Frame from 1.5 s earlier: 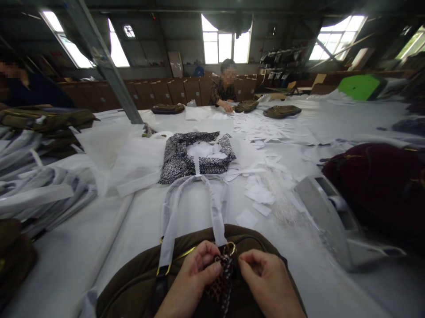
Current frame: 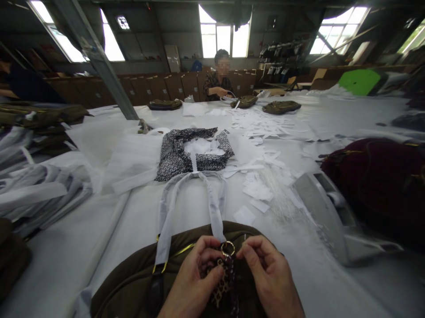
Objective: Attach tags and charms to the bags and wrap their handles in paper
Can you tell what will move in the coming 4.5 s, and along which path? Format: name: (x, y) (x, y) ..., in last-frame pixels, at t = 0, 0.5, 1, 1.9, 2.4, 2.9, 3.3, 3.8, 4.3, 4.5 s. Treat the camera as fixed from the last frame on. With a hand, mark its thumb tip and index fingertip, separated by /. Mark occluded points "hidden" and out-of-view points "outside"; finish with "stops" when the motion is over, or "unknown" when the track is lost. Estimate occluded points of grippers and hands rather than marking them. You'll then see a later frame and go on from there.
leopard-print charm with gold ring and cord: (223, 277) (224, 276) (215, 270) (216, 271) (224, 269) (227, 256) (225, 259) (220, 262) (222, 269) (224, 259)
left hand: (227, 266)/(221, 247) (226, 262)/(214, 238) (212, 245)/(218, 250) (213, 247)/(214, 257) (226, 233)/(224, 247) (225, 226)/(226, 237) (223, 245)/(228, 241) (220, 248)/(220, 246) (218, 244)/(217, 245) (216, 233)/(216, 240)
right hand: (245, 246)/(241, 252) (240, 250)/(234, 259) (232, 245)/(227, 257) (220, 252)/(218, 261) (232, 278)/(232, 288) (235, 238)/(233, 248) (236, 236)/(242, 256) (227, 238)/(232, 250) (226, 234)/(229, 246) (243, 226)/(236, 231)

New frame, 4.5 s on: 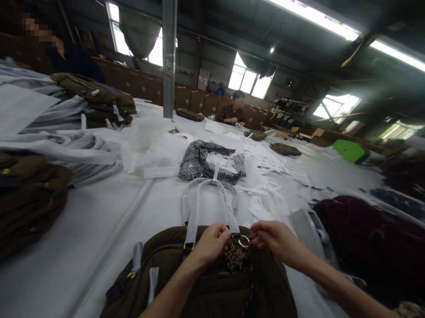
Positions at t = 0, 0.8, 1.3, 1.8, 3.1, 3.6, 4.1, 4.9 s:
leopard-print charm with gold ring and cord: (236, 254) (236, 251) (240, 250) (239, 251) (237, 252) (235, 250) (242, 259) (246, 284)
left hand: (233, 232)/(230, 238) (233, 224)/(231, 225) (240, 230)/(238, 236) (240, 232)/(236, 241) (240, 234)/(236, 241) (233, 231)/(234, 237) (237, 255)/(237, 258) (236, 243)/(232, 242)
right hand: (257, 231)/(250, 234) (250, 221)/(245, 217) (243, 228)/(239, 231) (240, 234)/(236, 240) (241, 235)/(238, 242) (239, 232)/(233, 234) (251, 267)/(248, 269) (262, 295)/(254, 304)

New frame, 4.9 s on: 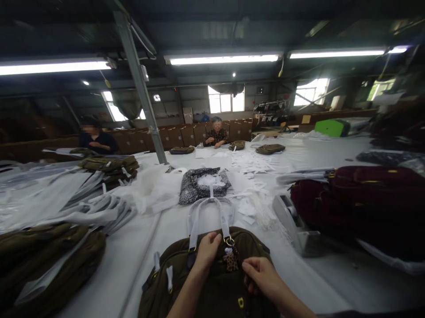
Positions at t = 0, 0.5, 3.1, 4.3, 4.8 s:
leopard-print charm with gold ring and cord: (231, 259) (233, 259) hidden (235, 276) (235, 278)
left hand: (221, 234)/(221, 236) (234, 241)/(228, 242) unknown

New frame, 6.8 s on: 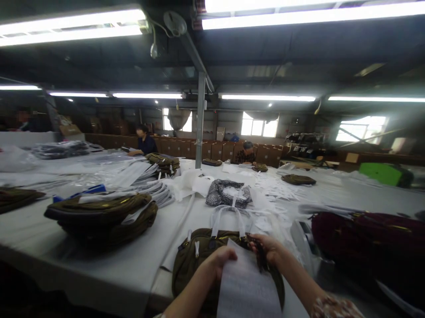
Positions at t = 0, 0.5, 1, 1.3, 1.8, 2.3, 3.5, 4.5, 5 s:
leopard-print charm with gold ring and cord: (258, 251) (258, 258) (249, 256) (247, 260) (250, 263) (246, 254) hidden hidden hidden
white wrapping paper sheet: hidden (252, 283) (242, 277) (242, 278) (252, 281) (244, 282) (246, 292) (233, 286) (232, 276)
right hand: (250, 235)/(250, 239) (249, 242)/(249, 246) (248, 251)/(250, 253) (246, 253)/(247, 256) (266, 256)/(266, 260) (254, 266)/(250, 263) outside (245, 247)/(247, 258) (239, 248)/(244, 256)

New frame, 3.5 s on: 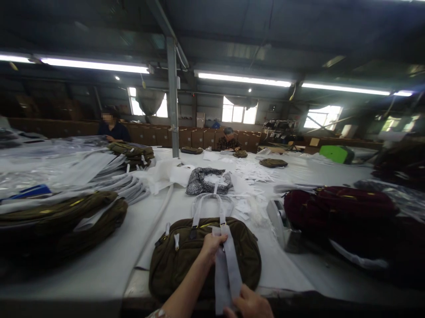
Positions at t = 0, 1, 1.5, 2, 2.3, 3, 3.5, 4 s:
white wrapping paper sheet: (227, 272) (215, 270) (214, 261) (218, 258) (217, 262) (224, 268) (225, 269) (219, 262)
left hand: (225, 230)/(227, 234) (223, 236)/(224, 236) (221, 239)/(222, 236) (217, 242)/(216, 245) (214, 242)/(217, 248) (218, 241)/(221, 238) (222, 248)/(223, 237) unknown
right hand: (233, 295)/(235, 300) (226, 231)/(228, 241) (220, 233)/(225, 240) (220, 232)/(225, 241) (219, 232)/(225, 243) (220, 233)/(224, 242) (218, 231)/(223, 243) (219, 229)/(223, 241)

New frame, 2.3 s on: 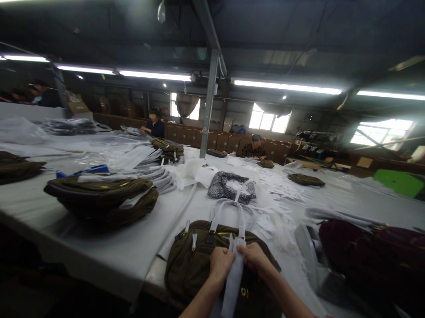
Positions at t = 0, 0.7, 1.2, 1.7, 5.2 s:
white wrapping paper sheet: (232, 278) (240, 289) (241, 290) (235, 279) (238, 260)
left hand: (231, 255)/(234, 262) (236, 256)/(240, 254) (240, 265)/(242, 253) unknown
right hand: (238, 246)/(243, 260) (238, 247)/(243, 259) (237, 244)/(241, 259) (239, 243)/(241, 257) (341, 267)/(343, 276)

